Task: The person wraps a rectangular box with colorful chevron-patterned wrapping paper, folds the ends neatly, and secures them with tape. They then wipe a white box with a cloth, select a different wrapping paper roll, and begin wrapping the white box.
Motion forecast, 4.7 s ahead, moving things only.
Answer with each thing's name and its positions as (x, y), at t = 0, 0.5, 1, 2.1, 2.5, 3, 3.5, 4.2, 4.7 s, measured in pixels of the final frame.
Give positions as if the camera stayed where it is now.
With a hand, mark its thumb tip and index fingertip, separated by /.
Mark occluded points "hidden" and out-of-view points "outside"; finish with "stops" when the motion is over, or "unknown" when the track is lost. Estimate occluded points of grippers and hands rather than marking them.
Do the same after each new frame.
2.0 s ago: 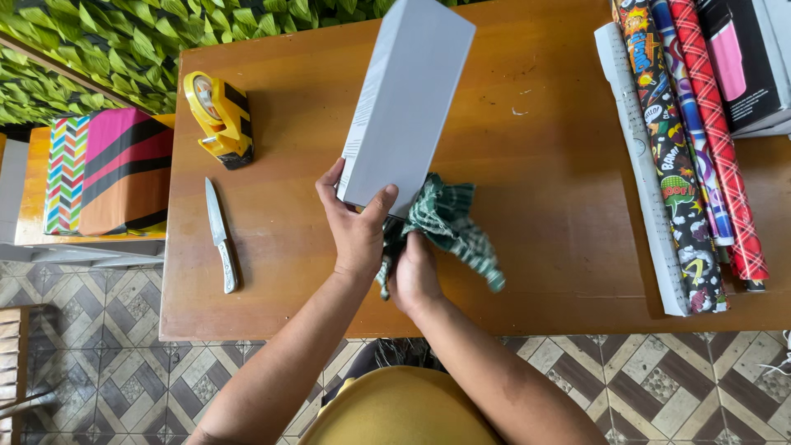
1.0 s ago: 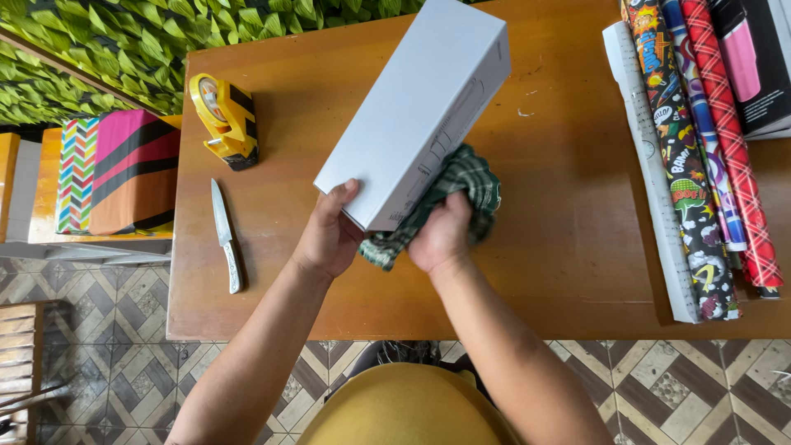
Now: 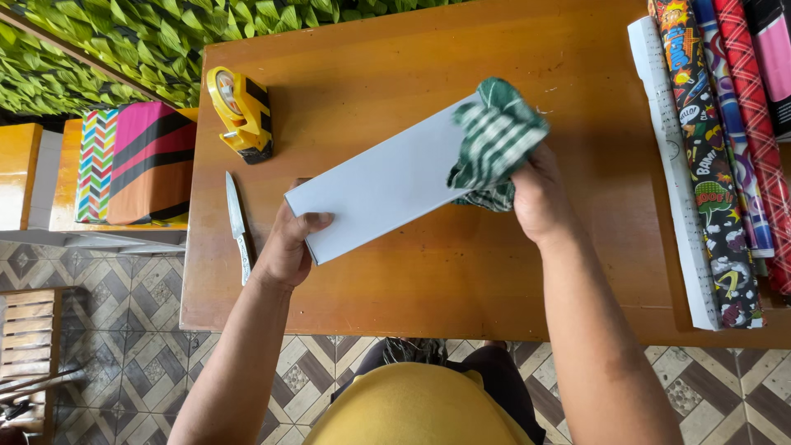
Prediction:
white rectangular box: (395, 176) (392, 111) (419, 101) (529, 137) (311, 169) (249, 221) (249, 210) stops
green plaid cloth: (497, 142) (463, 153) (439, 190) (466, 198) (466, 198) (466, 198) (446, 184) outside outside
black comic-print wrapping paper: (704, 163) (704, 163) (704, 163) (704, 163) (704, 163) (704, 163) (704, 163) (704, 163) (709, 144)
left hand: (323, 219)/(327, 191) (356, 180)/(343, 167) (385, 174)/(358, 160) (457, 129)/(459, 113) (232, 206)/(251, 190) (179, 252)/(185, 240) (324, 195)/(315, 169) (692, 236)/(702, 195) (611, 225)/(612, 195)
right hand: (503, 145)/(485, 126) (475, 158)/(472, 136) (438, 190)/(419, 172) (634, 157)/(670, 120) (363, 156)/(388, 113) (275, 204)/(305, 163) (442, 221)/(450, 171) outside (704, 240)/(753, 222)

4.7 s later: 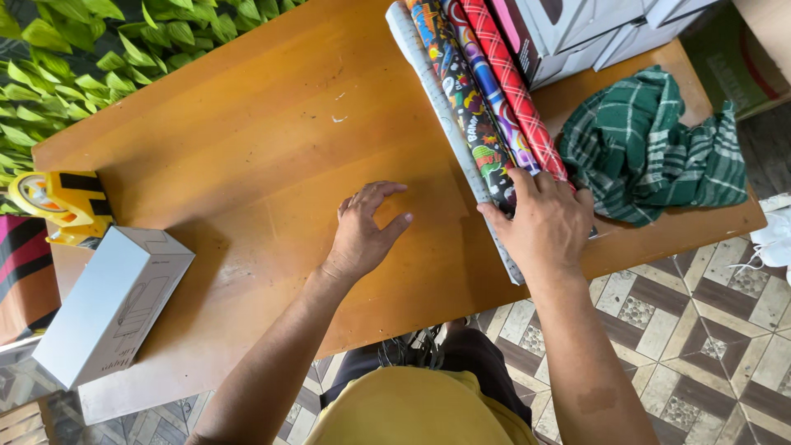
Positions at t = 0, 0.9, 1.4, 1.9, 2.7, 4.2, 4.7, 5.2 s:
white rectangular box: (114, 304) (114, 304) (114, 304) outside outside (11, 398) stops
black comic-print wrapping paper: (470, 114) (191, 190) (240, 221) (203, 242) (203, 242) (225, 258) (187, 248) (207, 232)
kitchen knife: (30, 320) (30, 320) (30, 320) (30, 320) (103, 321) (230, 253) (211, 298) (218, 267)
left hand: (408, 219)/(401, 190) (237, 230)/(239, 213) (103, 349)/(5, 315) outside (27, 381)/outside (219, 308)/(211, 289) (199, 282)/(191, 259) (228, 278)/(208, 246)
right hand: (487, 206)/(513, 178) (264, 294)/(270, 234) (236, 271)/(214, 224) (103, 374)/(75, 355) (170, 315)/(154, 300) (271, 273)/(281, 226) (270, 303)/(265, 267) (270, 276)/(273, 247)

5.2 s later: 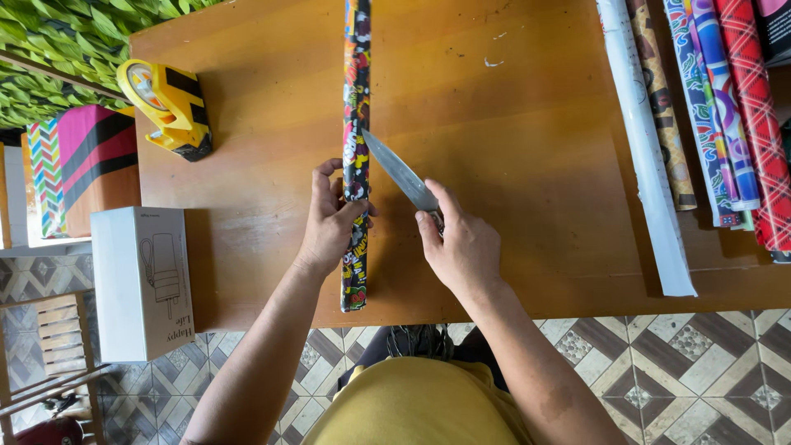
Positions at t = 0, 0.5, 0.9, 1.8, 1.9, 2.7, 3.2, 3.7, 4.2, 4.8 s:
black comic-print wrapping paper: (356, 148) (355, 153) (349, 152) (384, 167) (384, 160) (383, 157) (386, 169) (350, 169) (311, 167) (340, 155)
kitchen knife: (410, 185) (403, 176) (432, 141) (476, 149) (476, 149) (476, 149) (476, 149) (444, 147) (420, 164) (491, 121)
left hand: (363, 206)/(344, 166) (365, 210)/(347, 171) (342, 206)/(327, 168) (373, 207)/(351, 162) (368, 210)/(354, 157) (405, 207)/(376, 198) (345, 185)/(348, 179) (261, 191)/(261, 192) (271, 203)/(262, 169) (347, 204)/(359, 165)
right hand: (420, 213)/(430, 180) (418, 201)/(429, 163) (452, 168)/(462, 130) (419, 201)/(426, 157) (379, 229)/(379, 193) (424, 198)/(419, 164) (420, 188)/(429, 144) (462, 181)/(459, 138) (436, 179)/(425, 150) (434, 182)/(440, 162)

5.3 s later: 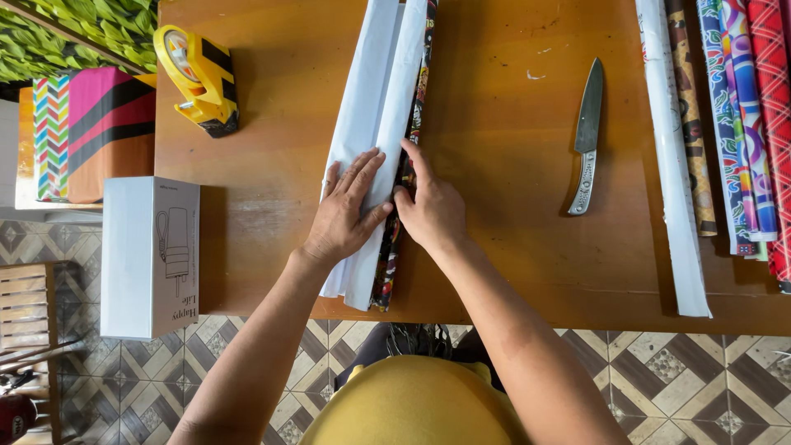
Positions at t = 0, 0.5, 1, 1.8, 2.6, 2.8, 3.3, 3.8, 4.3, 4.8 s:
white rectangular box: (150, 256) (150, 256) (150, 256) (150, 256) (150, 256) (150, 256) (150, 256) (154, 279) (273, 215) (487, 154)
black comic-print wrapping paper: (381, 148) (374, 150) (391, 152) (407, 148) (411, 145) (409, 146) (406, 147) (404, 153) (413, 149) (424, 148)
left hand: (388, 205)/(378, 155) (390, 223)/(376, 173) (404, 230)/(412, 186) (360, 220)/(347, 167) (412, 224)/(403, 179) (401, 221)/(390, 175) (305, 188)/(290, 162) (180, 258)/(104, 221) (277, 190)/(208, 135) (481, 120)/(419, 74)
right hand: (399, 191)/(406, 140) (431, 177)/(435, 190) (451, 178)/(469, 157) (551, 172)/(543, 121) (542, 171)/(547, 121) (546, 172)/(553, 120) (528, 171)/(534, 123) (535, 170)/(546, 114) (527, 164)/(542, 109) (542, 150)/(554, 111)

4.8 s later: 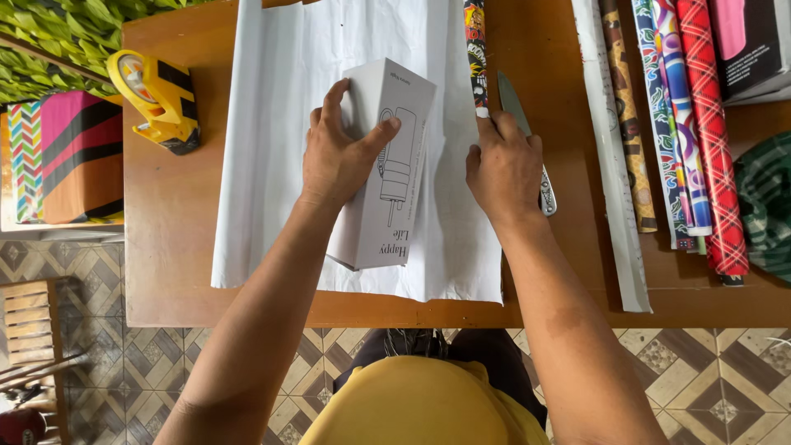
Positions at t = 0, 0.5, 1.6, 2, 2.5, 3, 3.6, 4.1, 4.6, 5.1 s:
white rectangular box: (383, 163) (376, 169) (385, 139) (368, 138) (359, 150) (350, 182) (325, 194) (290, 212) (297, 194) (319, 191)
black comic-print wrapping paper: (358, 155) (358, 158) (315, 151) (310, 154) (323, 150) (351, 137) (335, 144) (341, 138) (340, 128) (349, 122)
left hand: (396, 128)/(341, 84) (372, 146)/(339, 77) (365, 128)/(359, 111) (372, 146)/(373, 113) (344, 223)/(345, 168) (310, 193)/(330, 159) (283, 219)/(293, 189) (277, 211)/(293, 178) (270, 225)/(256, 187) (262, 245)/(253, 233)
right hand: (475, 152)/(481, 113) (487, 143)/(490, 107) (418, 129)/(418, 104) (421, 141)/(416, 82) (408, 168)/(400, 133) (390, 209)/(370, 184) (380, 195)/(381, 185) (367, 214)/(348, 175) (350, 214)/(361, 190) (344, 216)/(359, 202)

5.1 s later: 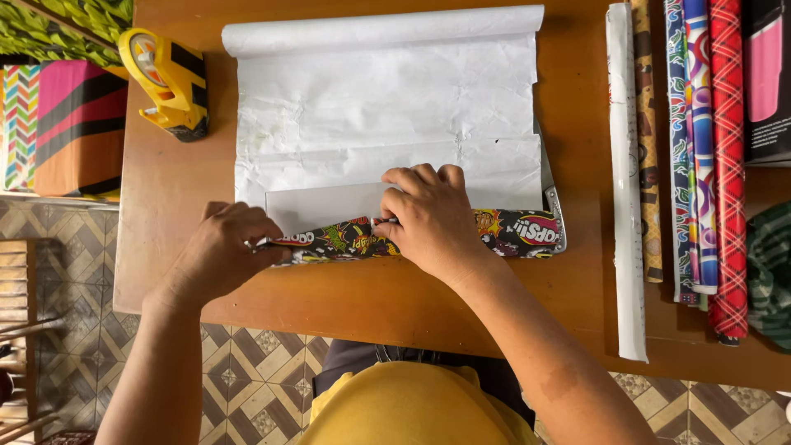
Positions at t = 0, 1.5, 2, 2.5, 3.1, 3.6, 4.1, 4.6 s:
white rectangular box: (358, 208) (371, 203) (373, 205) (372, 203) (376, 198) (378, 196) (388, 191) (389, 192)
black comic-print wrapping paper: (389, 136) (379, 140) (378, 142) (377, 146) (372, 143) (368, 147) (382, 140) (377, 142)
left hand: (285, 254)/(277, 241) (370, 228)/(368, 207) (369, 255)/(363, 202) (372, 248)/(367, 193) (373, 236)/(371, 196) (376, 248)/(372, 220) stops
right hand: (377, 232)/(395, 220) (380, 228)/(397, 214) (382, 231)/(403, 217) (384, 225)/(405, 211) (388, 216)/(404, 199) (403, 219)/(422, 197) (442, 210)/(455, 189) (453, 186)/(447, 161)

